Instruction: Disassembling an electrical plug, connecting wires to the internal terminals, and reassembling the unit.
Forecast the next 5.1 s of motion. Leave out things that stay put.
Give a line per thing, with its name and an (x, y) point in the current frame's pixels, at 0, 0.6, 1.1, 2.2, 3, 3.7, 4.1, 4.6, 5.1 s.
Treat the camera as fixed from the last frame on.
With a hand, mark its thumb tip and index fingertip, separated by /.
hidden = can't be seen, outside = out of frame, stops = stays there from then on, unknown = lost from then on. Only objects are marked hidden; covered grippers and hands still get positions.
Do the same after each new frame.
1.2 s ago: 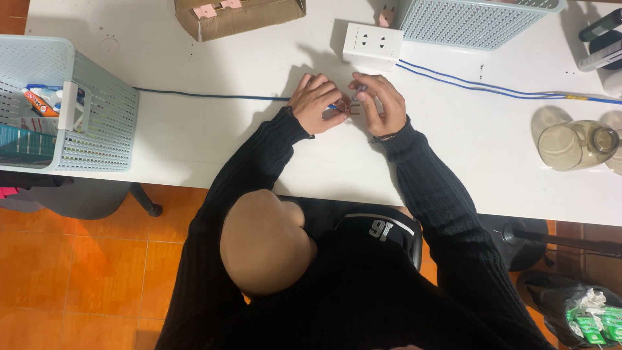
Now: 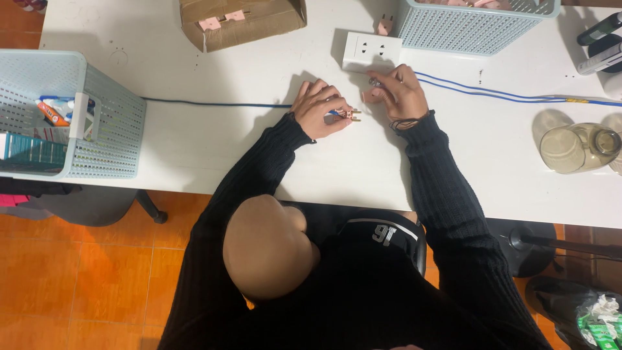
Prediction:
clear-handled screwdriver: (374, 84) (369, 88) (368, 93) (358, 100) (361, 93) (398, 95) (378, 104) stops
pink plug cover: hidden hidden hidden hidden hidden (366, 95) (345, 111) stops
left hand: (348, 123)/(345, 112) (350, 120)/(343, 114) (351, 123)/(344, 115) (350, 119)/(340, 115) (351, 121)/(340, 111) (345, 112)/(342, 100) (336, 97)/(331, 98) stops
right hand: (372, 88)/(372, 75) (376, 89)/(375, 66) (374, 94)/(371, 69) (357, 102)/(353, 89) (362, 95)/(362, 76) (371, 102)/(374, 87) (351, 115)/(348, 104) (348, 121)/(346, 108) (346, 125)/(351, 109)

